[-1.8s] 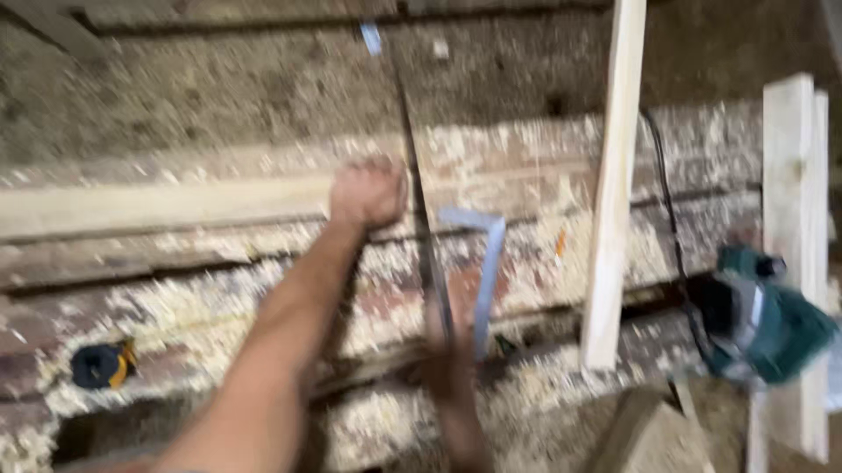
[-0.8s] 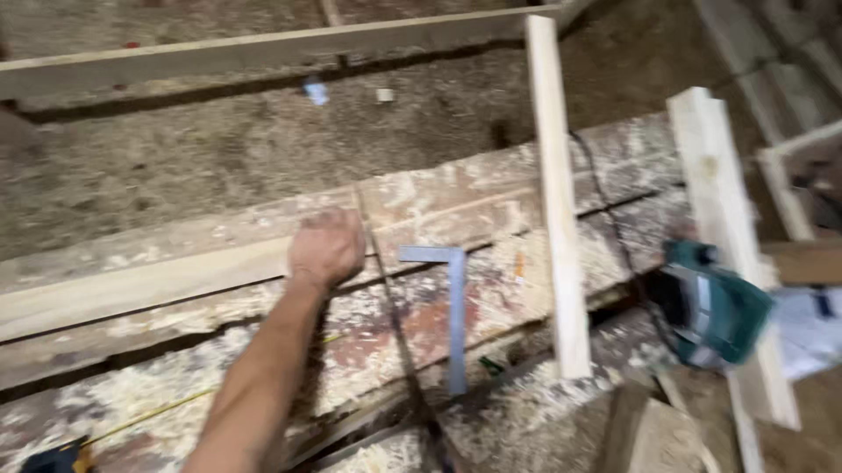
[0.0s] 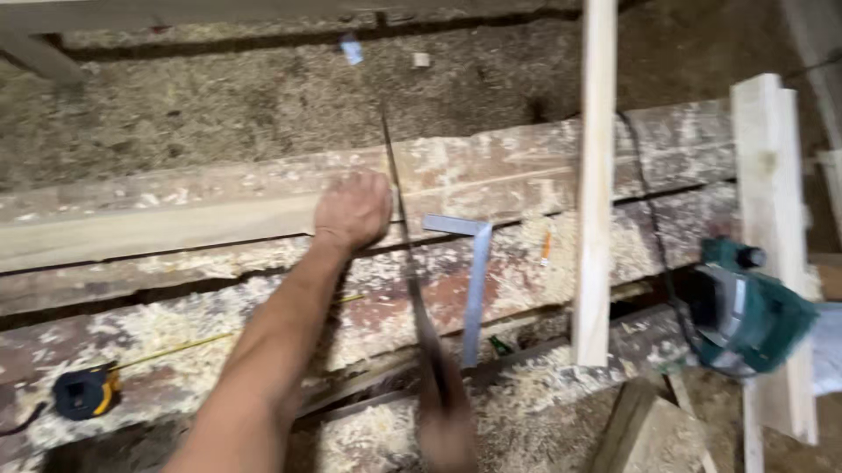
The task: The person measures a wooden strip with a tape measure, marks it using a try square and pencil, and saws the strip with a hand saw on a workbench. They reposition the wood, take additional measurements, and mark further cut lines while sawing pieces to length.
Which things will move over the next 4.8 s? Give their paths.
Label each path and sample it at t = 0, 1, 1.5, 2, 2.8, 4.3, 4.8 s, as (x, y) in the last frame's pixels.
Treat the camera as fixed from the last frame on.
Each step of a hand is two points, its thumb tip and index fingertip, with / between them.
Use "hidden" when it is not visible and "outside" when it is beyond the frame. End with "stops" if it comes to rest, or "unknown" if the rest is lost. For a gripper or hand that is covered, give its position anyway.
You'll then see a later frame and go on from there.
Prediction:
pale wooden strip: (178, 229) (186, 227) (182, 225) (200, 192) (187, 195) (107, 221) (107, 221)
hand saw: (413, 282) (408, 297) (400, 239) (408, 230) (379, 149) (482, 200) (482, 200)
left hand: (387, 198)/(375, 191) (377, 201)/(368, 194) (381, 196)/(368, 188) (370, 150)/(357, 145) (364, 160)/(354, 154) (337, 282)/(322, 260) (219, 327)/(197, 301)
right hand: (419, 357)/(419, 327) (413, 368)/(420, 339) (411, 327)/(421, 293) (419, 295)/(407, 288) (385, 195)/(396, 171) (534, 223)/(541, 220) (337, 277)/(318, 265)

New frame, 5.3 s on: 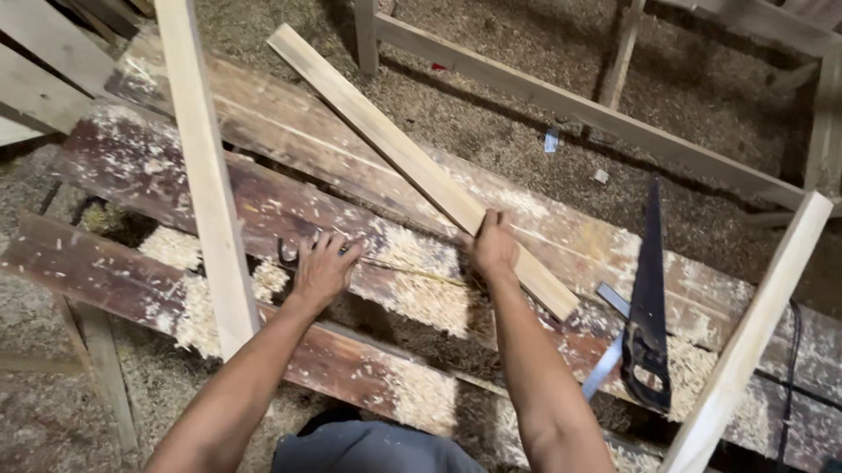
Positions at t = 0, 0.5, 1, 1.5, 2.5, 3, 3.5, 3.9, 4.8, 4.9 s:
pale wooden strip: (421, 171) (407, 198) (435, 215) (425, 206) (446, 211) (417, 200) stops
black and yellow tape measure: (335, 250) (388, 235) (472, 242) (460, 239) (328, 165) (266, 150) (267, 152) (271, 145) stops
orange pencil: hidden hidden hidden hidden hidden hidden (339, 168) (335, 164) (325, 157) (325, 157)
left hand: (354, 262)/(358, 247) (393, 240)/(400, 232) (460, 243)/(461, 236) (453, 235)/(449, 225) (336, 170)/(337, 152) (276, 164)/(290, 151) (277, 170)/(295, 160) (283, 163)/(304, 151) (291, 160)/(307, 154) (292, 157)/(307, 152)
right hand: (460, 234)/(488, 216) (554, 302)/(575, 284) (586, 338)/(593, 333) (602, 343)/(597, 335) (515, 252)/(527, 221) (458, 191)/(456, 176) (350, 185)/(345, 178) (344, 171)/(340, 177) (332, 161)/(332, 167) (332, 162)/(333, 168)

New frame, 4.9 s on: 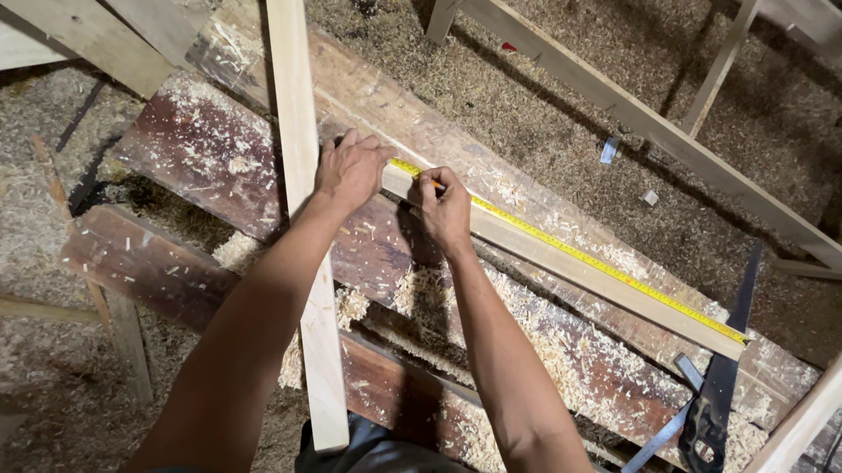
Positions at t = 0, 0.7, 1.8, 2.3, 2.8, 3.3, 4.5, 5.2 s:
pale wooden strip: (526, 247) (526, 247) (526, 247) (526, 247) (526, 247) (526, 247) (570, 258) (742, 129)
black and yellow tape measure: (371, 156) (428, 185) (575, 348) (564, 358) (610, 404) (598, 397) hidden (563, 358)
metal try square: (671, 427) (671, 427) (671, 427) (671, 427) (671, 427) (671, 427) (670, 321) outside
left hand: (379, 160)/(394, 154) (422, 189)/(442, 173) (550, 324)/(542, 310) (542, 339)/(536, 330) (608, 341)/(600, 339) (595, 373)/(583, 368) (588, 226)/(527, 252) (757, 99)/(672, 60)
right hand: (425, 175)/(424, 181) (540, 241)/(545, 236) (631, 392)/(645, 402) (682, 377)/(655, 366) (615, 351)/(607, 343) (606, 381)/(593, 378) (629, 373)/(622, 376) (797, 401)/(783, 386)

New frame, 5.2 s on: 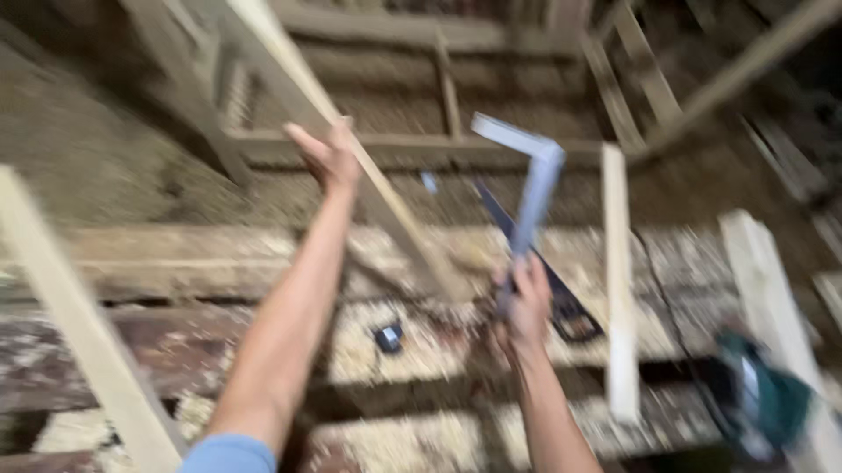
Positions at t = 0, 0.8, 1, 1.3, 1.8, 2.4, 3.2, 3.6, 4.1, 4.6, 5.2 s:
pale wooden strip: (329, 131) (310, 275) (310, 276) (335, 282) (335, 282) (335, 282) (335, 282) (335, 282) (335, 282) (336, 279) (317, 275)
hand saw: (547, 276) (547, 276) (547, 276) (547, 276) (547, 276) (547, 276) (547, 276) (547, 276) (547, 276) (547, 276) (528, 270)
metal try square: (538, 191) (554, 290) (507, 278) (477, 281) (481, 289) (481, 288) (480, 287) (480, 289) (519, 295) (539, 311) (530, 303)
orange pencil: hidden hidden hidden hidden hidden (477, 299) hidden hidden (495, 335) (495, 345) (493, 344)
left hand: (340, 111)/(294, 118) (348, 295)/(350, 258) (354, 296)/(352, 247) (455, 272)/(446, 236) (465, 269)/(460, 256) (465, 269)/(459, 259) (464, 271)/(460, 259) (464, 270)/(460, 256) (466, 274)/(455, 241) (463, 294)/(455, 264) (440, 279)/(435, 246)
right hand: (521, 259)/(511, 256) (531, 331)/(527, 328) (499, 323)/(493, 317) (474, 323)/(469, 322) (514, 316)/(513, 304) (486, 302)/(482, 301) (482, 288)/(481, 293) (482, 323)/(488, 316) (494, 344)/(491, 340) (499, 349)/(504, 345) (552, 343)/(560, 336)

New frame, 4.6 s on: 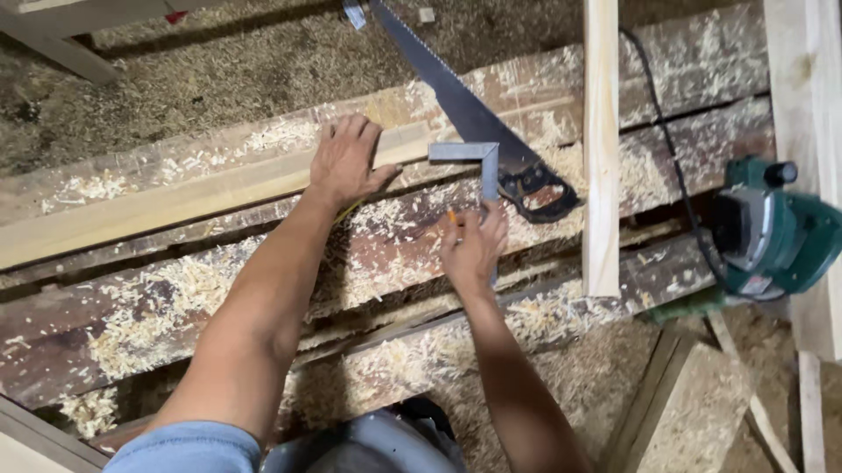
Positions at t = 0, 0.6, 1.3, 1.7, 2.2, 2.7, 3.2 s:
pale wooden strip: (210, 193) (188, 191) (168, 184) (186, 182) (190, 182) (184, 186) (179, 191)
hand saw: (480, 125) (477, 116) (397, 95) (387, 113) (378, 105) (364, 75) (344, 42)
metal try square: (489, 177) (474, 168) stops
left hand: (395, 169)/(377, 130) (364, 155)/(345, 110) (372, 118)/(343, 98) (361, 100)/(353, 95) (370, 102)/(361, 90) (366, 106)/(356, 100) (363, 108)/(350, 106)
right hand: (454, 227)/(459, 221) (520, 204)/(530, 194) (448, 179)/(448, 155) (446, 200)/(438, 183) (438, 185)/(423, 190) (419, 148)/(419, 134) (404, 135)/(394, 142)

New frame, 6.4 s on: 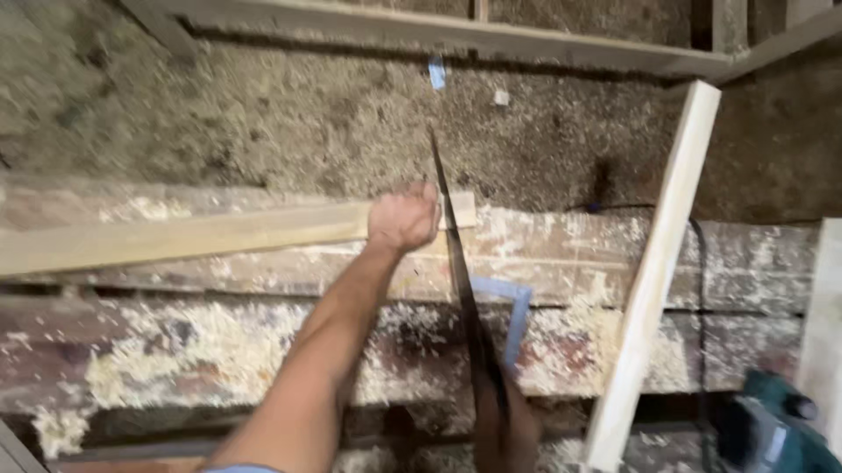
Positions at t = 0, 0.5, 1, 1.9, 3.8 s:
hand saw: (463, 282) (450, 211) (444, 162) (443, 160) (460, 277)
right hand: (474, 334)/(470, 297) (456, 292)/(457, 273) (460, 219)/(455, 228) (461, 244)/(458, 239) (466, 330)/(474, 306)

